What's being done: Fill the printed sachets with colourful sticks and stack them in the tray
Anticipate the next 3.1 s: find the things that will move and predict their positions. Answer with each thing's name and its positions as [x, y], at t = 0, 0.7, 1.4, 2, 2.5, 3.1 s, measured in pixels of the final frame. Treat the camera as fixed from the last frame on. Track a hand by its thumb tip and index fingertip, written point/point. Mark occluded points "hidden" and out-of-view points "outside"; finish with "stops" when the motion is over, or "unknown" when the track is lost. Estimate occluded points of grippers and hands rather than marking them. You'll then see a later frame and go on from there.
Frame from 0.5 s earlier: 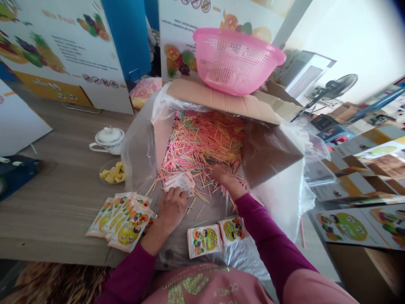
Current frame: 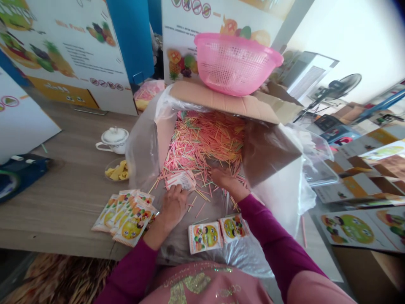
bunch of colourful sticks: [214, 171] [224, 169] [210, 175] [200, 181] [195, 181] [196, 181]
right hand: [209, 178]/[209, 174] [222, 168]/[218, 170] [212, 166]/[204, 176] [202, 168]/[190, 179] [197, 168]/[183, 178] [202, 164]/[185, 177]

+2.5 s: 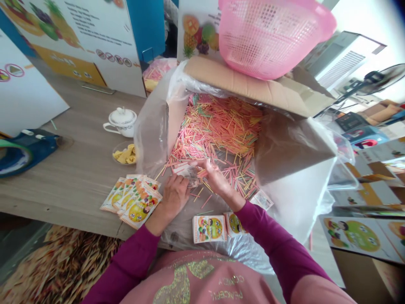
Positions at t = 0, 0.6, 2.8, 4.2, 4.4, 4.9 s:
printed fruit sachet: hidden [180, 181] [139, 210] stops
bunch of colourful sticks: hidden hidden hidden [223, 168] [219, 171] [216, 175]

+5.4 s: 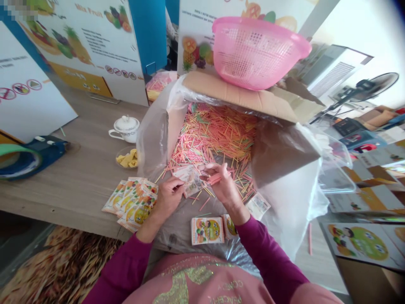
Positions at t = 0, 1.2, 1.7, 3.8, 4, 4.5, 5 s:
printed fruit sachet: [182, 182] [186, 183] [188, 184] [139, 211] stops
bunch of colourful sticks: [214, 177] [203, 179] [197, 183] hidden hidden hidden hidden
bunch of colourful sticks: hidden hidden hidden [243, 140] [225, 168] [219, 171] [221, 177]
left hand: [184, 185]/[186, 188] [193, 187]/[192, 186] [197, 189]/[196, 187] [191, 191]/[194, 188] [195, 192]/[194, 188] [193, 191]/[194, 187] [190, 190]/[192, 185]
right hand: [224, 162]/[207, 168] [210, 166]/[191, 175] [201, 173]/[186, 181] [233, 139]/[234, 144] [225, 159]/[227, 160] [211, 168]/[217, 170] [216, 168]/[209, 176]

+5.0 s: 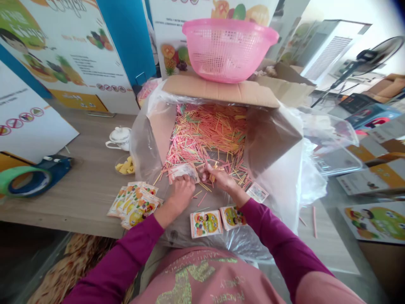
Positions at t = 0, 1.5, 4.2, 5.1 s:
printed fruit sachet: hidden [180, 175] [135, 214] [135, 214]
bunch of colourful sticks: hidden hidden [238, 120] [213, 159]
left hand: [187, 188]/[189, 183] [183, 178]/[185, 183] [181, 185]/[184, 180] [183, 182]/[184, 183]
right hand: [207, 163]/[203, 173] [210, 158]/[197, 159] [229, 125]/[227, 129] [209, 161]/[211, 164]

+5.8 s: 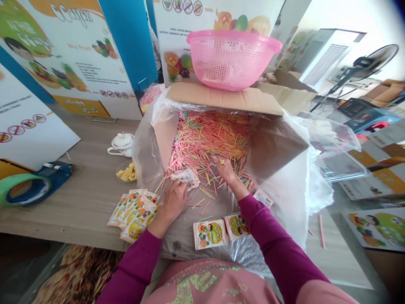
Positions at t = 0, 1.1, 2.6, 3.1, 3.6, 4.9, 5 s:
printed fruit sachet: hidden [186, 184] [159, 209] [167, 232] stops
bunch of colourful sticks: [220, 161] [211, 170] hidden hidden hidden hidden hidden
bunch of colourful sticks: hidden hidden hidden hidden [237, 123] [211, 171] [215, 170]
left hand: [185, 186]/[185, 191] [194, 188]/[189, 189] [159, 212]/[165, 199] [182, 190]/[187, 186] stops
right hand: [211, 155]/[210, 162] [216, 156]/[197, 164] [221, 149]/[223, 154] unknown

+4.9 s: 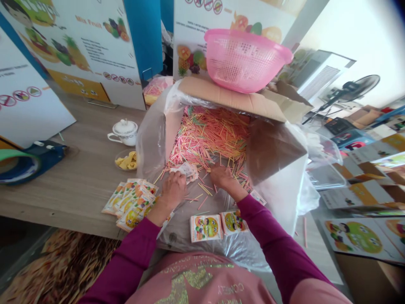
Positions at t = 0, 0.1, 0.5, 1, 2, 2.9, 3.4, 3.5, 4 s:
bunch of colourful sticks: [210, 169] [215, 168] [225, 164] [216, 171] [223, 171] [214, 175] [219, 168] [221, 166] [221, 170]
right hand: [212, 176]/[211, 172] [214, 171]/[212, 171] [219, 165]/[218, 167] [212, 164]/[217, 175] [231, 154]/[218, 162] [210, 162]/[215, 166] [219, 156]/[213, 160] [224, 153]/[219, 157] [229, 153]/[219, 159]

